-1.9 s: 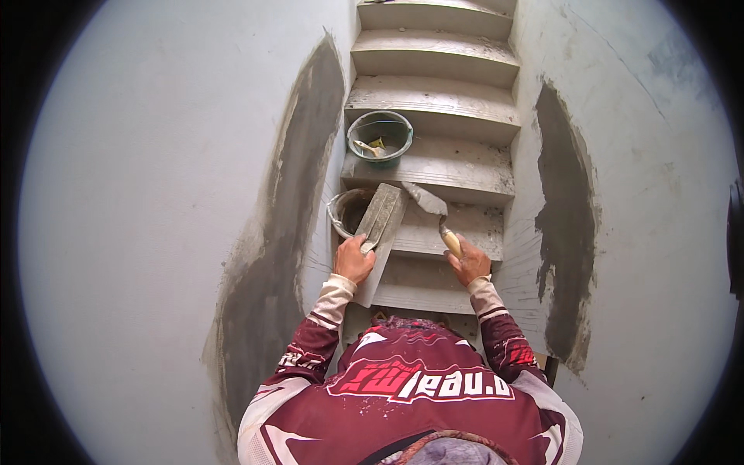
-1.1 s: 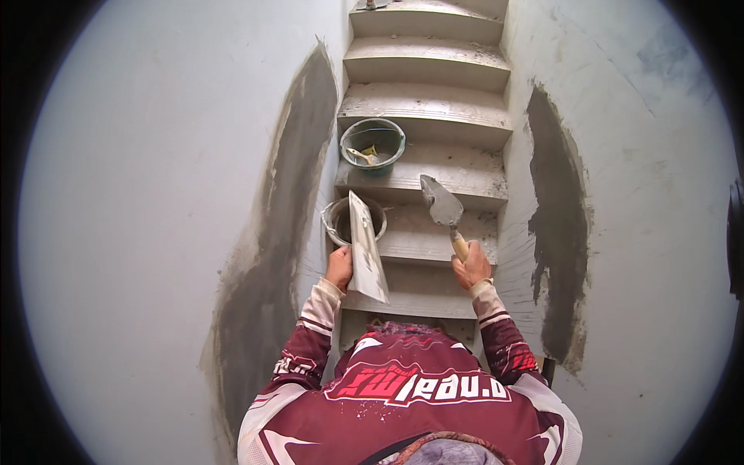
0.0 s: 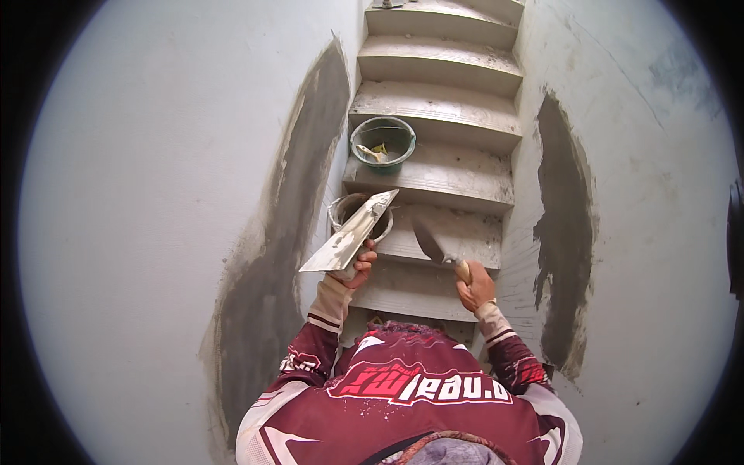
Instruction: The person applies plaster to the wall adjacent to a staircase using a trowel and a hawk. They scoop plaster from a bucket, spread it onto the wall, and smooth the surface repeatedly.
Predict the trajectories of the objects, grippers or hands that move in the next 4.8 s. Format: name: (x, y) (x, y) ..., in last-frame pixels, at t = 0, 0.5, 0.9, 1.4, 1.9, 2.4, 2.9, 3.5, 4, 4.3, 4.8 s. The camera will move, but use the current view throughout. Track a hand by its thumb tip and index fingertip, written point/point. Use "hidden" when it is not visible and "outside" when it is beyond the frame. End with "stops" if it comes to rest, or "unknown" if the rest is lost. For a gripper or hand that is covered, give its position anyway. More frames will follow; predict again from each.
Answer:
rectangular steel plastering trowel: (349, 237) (351, 247) (345, 259) (348, 271) (343, 304) (332, 321) (362, 254) (364, 218) stops
pointed trowel with wooden handle: (439, 252) (431, 261) (436, 228) (399, 272) (377, 251) (380, 243) (373, 233) stops
left hand: (343, 238)/(367, 231) (343, 249)/(365, 242) (331, 258)/(359, 256) (344, 275)/(357, 267) (338, 302)/(349, 298) (342, 331)/(340, 329) (359, 256)/(354, 258) (366, 233)/(357, 214) (369, 330)/(364, 317) (385, 296)/(375, 301) (417, 286)/(415, 284)
right hand: (458, 277)/(461, 262) (441, 303)/(443, 298) (453, 264)/(458, 256) (426, 286)/(430, 278) (382, 264)/(386, 259) (382, 270)/(390, 271) (397, 257)/(397, 260) (442, 390)/(447, 394) (416, 372)/(413, 383) (427, 340)/(430, 343) (449, 398)/(447, 400)

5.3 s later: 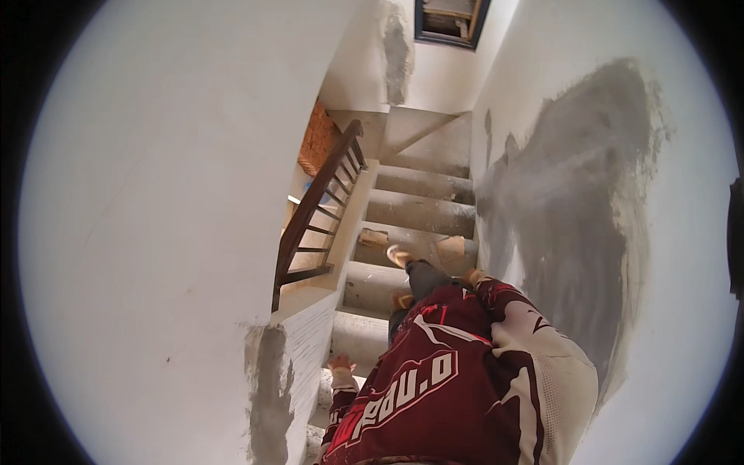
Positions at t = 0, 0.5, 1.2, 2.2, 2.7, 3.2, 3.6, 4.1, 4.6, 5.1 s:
putty knife with red and gray handle: hidden hidden hidden hidden hidden hidden hidden (476, 364) (430, 410) (286, 387)
left hand: (350, 356)/(347, 353) (354, 321)/(352, 312) (346, 212)/(345, 213) (419, 186)/(418, 185) (430, 186)/(426, 187) (473, 264)/(472, 260) (485, 259)/(485, 255) (488, 315)/(487, 311) (452, 378)/(450, 370) (388, 394)/(386, 392)
right hand: (458, 280)/(461, 278) (457, 283)/(458, 281) (429, 298)/(430, 301) (396, 305)/(395, 309) (463, 365)/(461, 364) (471, 375)/(472, 372) (474, 372)/(477, 368) (468, 353)/(468, 347) (428, 403)/(427, 397) (307, 382)/(297, 372)

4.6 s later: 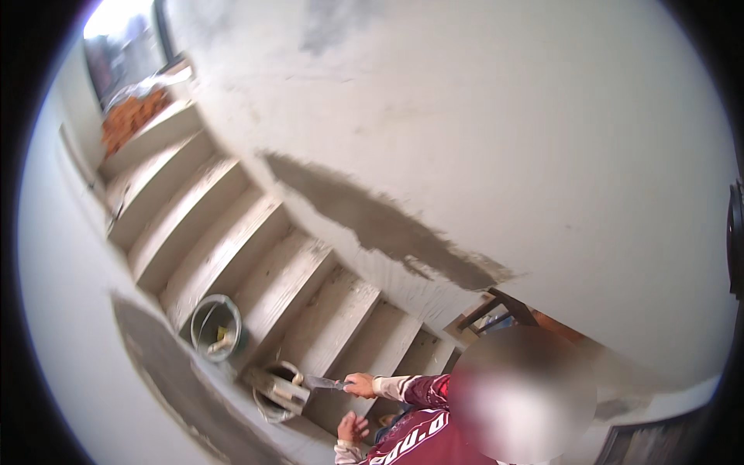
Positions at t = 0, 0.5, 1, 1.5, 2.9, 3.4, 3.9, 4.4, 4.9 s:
putty knife with red and gray handle: (329, 384) (481, 285) (616, 281) (642, 260) (643, 275) (648, 279) (655, 285) (442, 321) (398, 330)
left hand: (350, 414)/(354, 413) (354, 348)/(353, 346) (365, 265)/(364, 258) (459, 105)/(467, 83) (520, 105)/(516, 63) (519, 100)/(514, 61) (530, 108)/(525, 69) (488, 205)/(487, 167) (344, 368)/(329, 364)
right hand: (341, 387)/(345, 387) (467, 308)/(472, 300) (588, 292)/(604, 288) (605, 261)/(624, 262) (611, 262)/(631, 268) (618, 267)/(637, 273) (625, 278)/(644, 281) (437, 342)/(445, 331) (404, 342)/(410, 343)

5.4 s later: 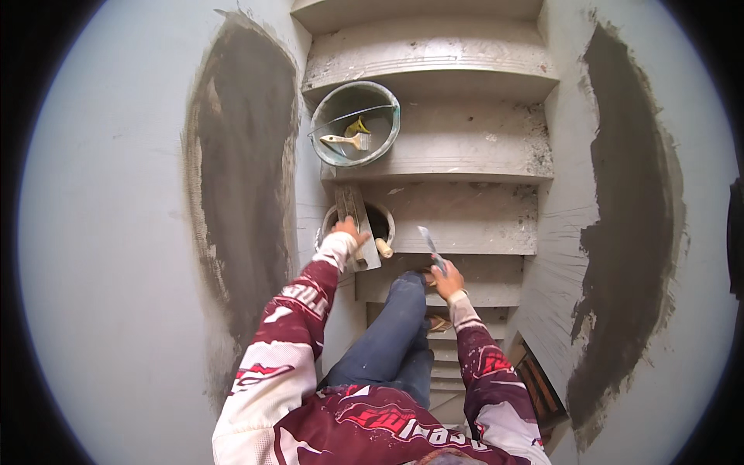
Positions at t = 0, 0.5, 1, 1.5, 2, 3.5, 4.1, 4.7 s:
rectangular steel plastering trowel: (356, 227) (340, 228) (341, 230) (342, 229) (344, 226) hidden hidden hidden
pointed trowel with wooden handle: (381, 245) (381, 245) (375, 246) (375, 242) (368, 248) (557, 437) outside outside
putty knife with red and gray handle: (432, 250) (410, 173) (386, 156) (386, 156) (386, 156) hidden hidden hidden
left hand: (365, 234)/(347, 221) (341, 248)/(329, 235) (340, 252)/(329, 240) (342, 249)/(331, 236) (343, 249)/(329, 235) (437, 259)/(426, 237) unknown
right hand: (433, 267)/(438, 262) (409, 193)/(422, 183) (376, 235)/(389, 222) (379, 253)/(383, 251) (375, 266)/(379, 254) (507, 443)/(524, 435) outside outside

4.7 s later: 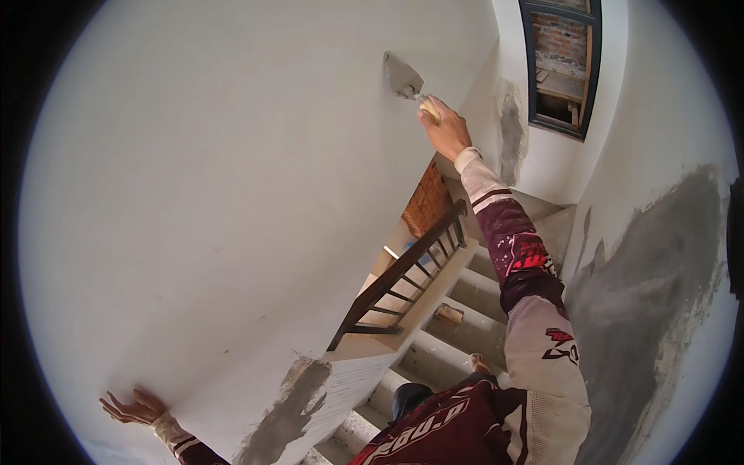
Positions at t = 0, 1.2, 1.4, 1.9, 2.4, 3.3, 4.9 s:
pointed trowel with wooden handle: (410, 85) (402, 84) (399, 86) (395, 87) (388, 92) (378, 92) (376, 83)
right hand: (423, 113)/(431, 96) (413, 111)/(416, 106) (410, 111)/(414, 106) (404, 110)/(409, 105) (399, 115)/(403, 113) (391, 104)/(397, 108) (384, 107)/(393, 99)

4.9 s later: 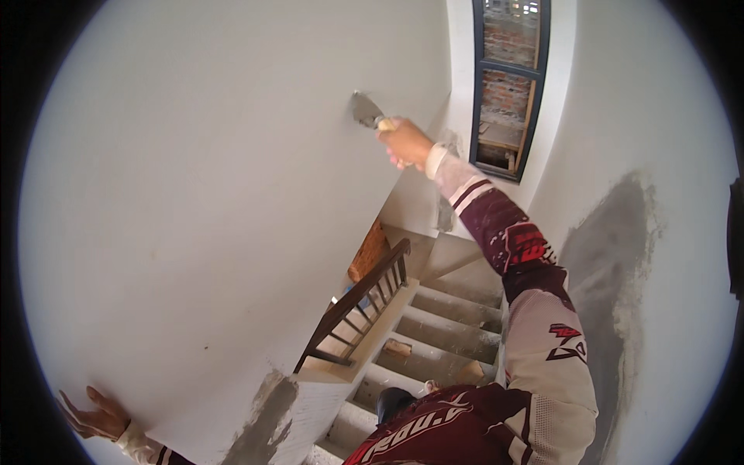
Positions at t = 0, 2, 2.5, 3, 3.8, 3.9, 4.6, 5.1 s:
pointed trowel with wooden handle: (373, 116) (420, 191) (377, 144) (375, 140) (374, 132) stops
right hand: (378, 136)/(382, 132) (422, 224)/(424, 224) (390, 178)/(391, 169) (388, 172)/(391, 158) (384, 158)/(385, 147) (385, 158)/(384, 151) (386, 160)/(391, 142) (388, 163)/(392, 140)

